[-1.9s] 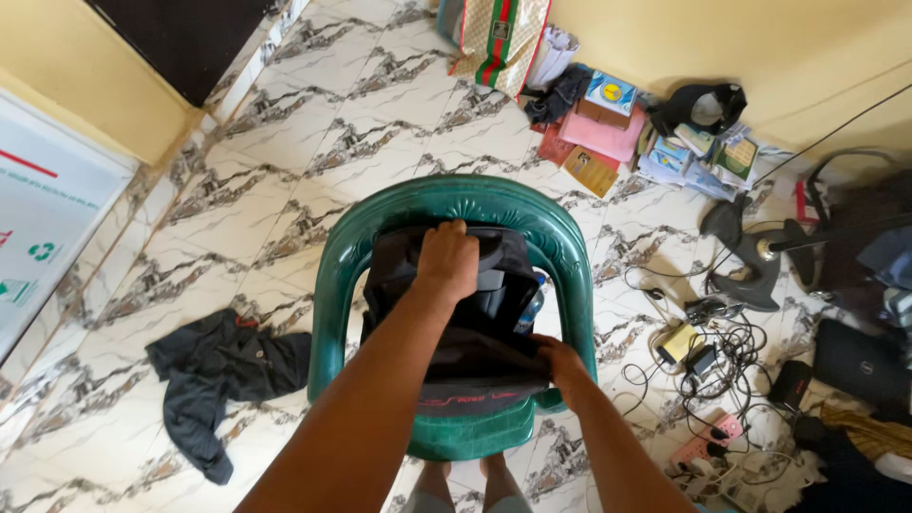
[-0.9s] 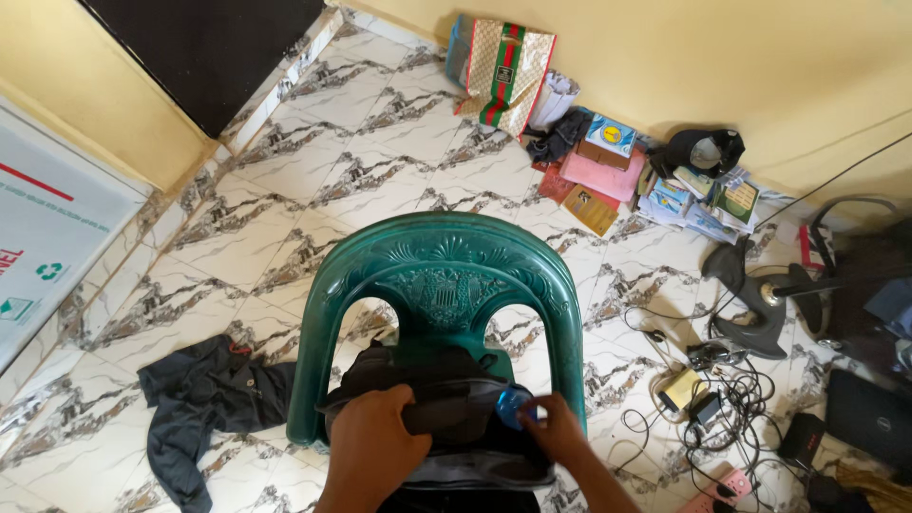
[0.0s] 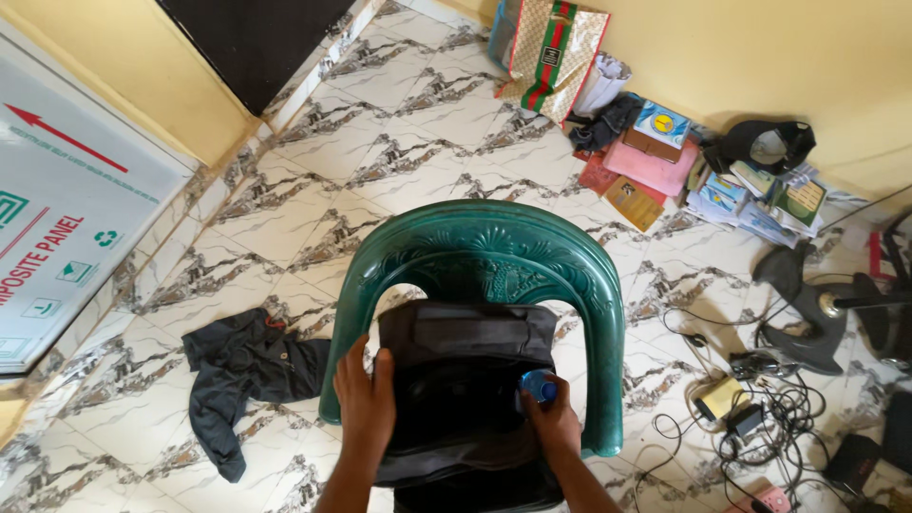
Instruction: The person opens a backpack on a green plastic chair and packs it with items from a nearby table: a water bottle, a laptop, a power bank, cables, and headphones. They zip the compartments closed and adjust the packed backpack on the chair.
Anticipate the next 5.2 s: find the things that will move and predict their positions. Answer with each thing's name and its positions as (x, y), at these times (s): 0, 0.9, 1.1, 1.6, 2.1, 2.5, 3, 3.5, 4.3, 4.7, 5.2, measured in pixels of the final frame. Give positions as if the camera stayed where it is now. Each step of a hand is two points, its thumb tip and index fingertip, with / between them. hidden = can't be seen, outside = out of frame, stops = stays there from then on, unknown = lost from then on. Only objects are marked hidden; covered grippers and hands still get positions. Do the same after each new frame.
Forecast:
black backpack: (463, 403) (466, 358) (472, 363) (479, 365) (477, 357) (477, 347) (477, 346) (471, 340) (460, 333) (465, 337) (476, 339)
water bottle with blue cap: (537, 388) (537, 319) stops
left hand: (387, 351)/(365, 334) (394, 362)/(401, 354) (399, 365)/(405, 348) (411, 373)/(403, 377) (386, 358)/(393, 361) (400, 324)/(407, 333) (397, 317)/(407, 326) (411, 304)/(404, 320) (438, 299)/(430, 311) (427, 305)/(422, 319) (405, 415)/(404, 394)
right hand: (526, 388)/(549, 373) (531, 368)/(532, 352) (530, 369)/(533, 358) (534, 377)/(538, 362) (533, 377)/(538, 357) (531, 371)/(536, 359) (543, 348)/(545, 341) (558, 312)/(555, 318) (457, 303)/(462, 307) (502, 322)/(500, 330) (548, 393)/(534, 395)

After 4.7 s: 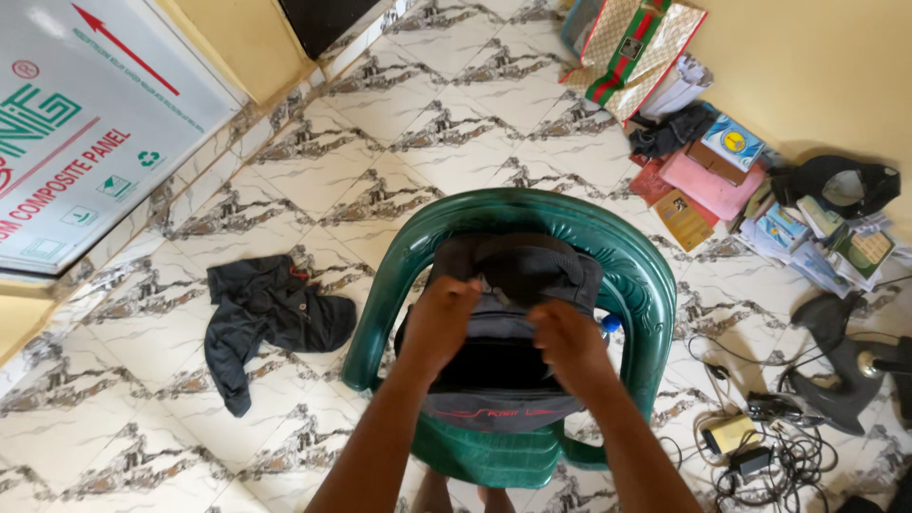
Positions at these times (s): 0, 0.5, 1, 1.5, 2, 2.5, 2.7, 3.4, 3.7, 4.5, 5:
black backpack: (502, 331) (503, 331) (497, 330) (497, 330) (505, 325) (504, 325) (506, 319) (506, 327) (505, 325) (508, 345) (506, 356)
left hand: (470, 290)/(460, 303) (420, 393)/(422, 371) (416, 395)/(425, 380) (440, 416)/(427, 400) (454, 379)/(436, 367) (490, 390)/(471, 359) (495, 357)/(492, 354) (420, 355)/(417, 352) (409, 375)/(414, 382) (407, 395)/(398, 396) (554, 375)/(550, 319)
right hand: (544, 323)/(539, 330) (567, 400)/(551, 398) (548, 398)/(540, 396) (541, 395)/(535, 399) (603, 375)/(598, 382) (489, 361)/(498, 361) (487, 363)/(495, 359) (493, 368)/(496, 355) (496, 372)/(501, 366) (497, 409)/(504, 407) (494, 439)/(500, 431)

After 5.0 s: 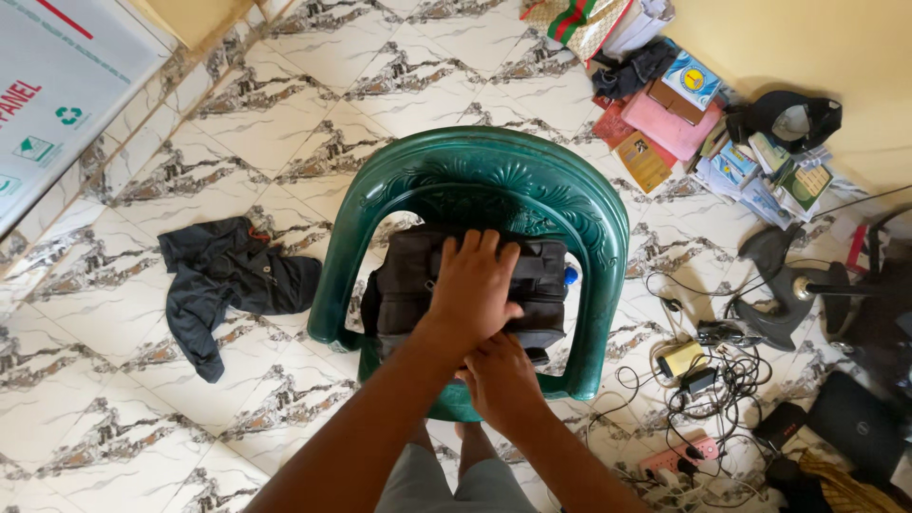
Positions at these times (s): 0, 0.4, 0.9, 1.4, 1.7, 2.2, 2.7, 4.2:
black backpack: (467, 295) (463, 351) (483, 356) (462, 339) (458, 340) (463, 339) (475, 340) (473, 329)
water bottle with blue cap: (569, 278) (563, 314) (575, 359) (545, 341) (533, 347) (537, 348) (539, 337) (539, 338)
left hand: (514, 308)/(508, 255) (484, 354)/(484, 343) (501, 363)/(509, 340) (472, 363)/(480, 340) (459, 365)/(467, 338) (464, 377)/(478, 348) (469, 349)/(470, 305) (482, 343)/(486, 298)
right hand: (460, 374)/(465, 365) (579, 355)/(588, 346) (549, 355)/(555, 346) (538, 344)/(560, 316) (534, 355)/(546, 335) (525, 342)/(536, 326) (548, 343)/(551, 332) (555, 326)/(552, 331)

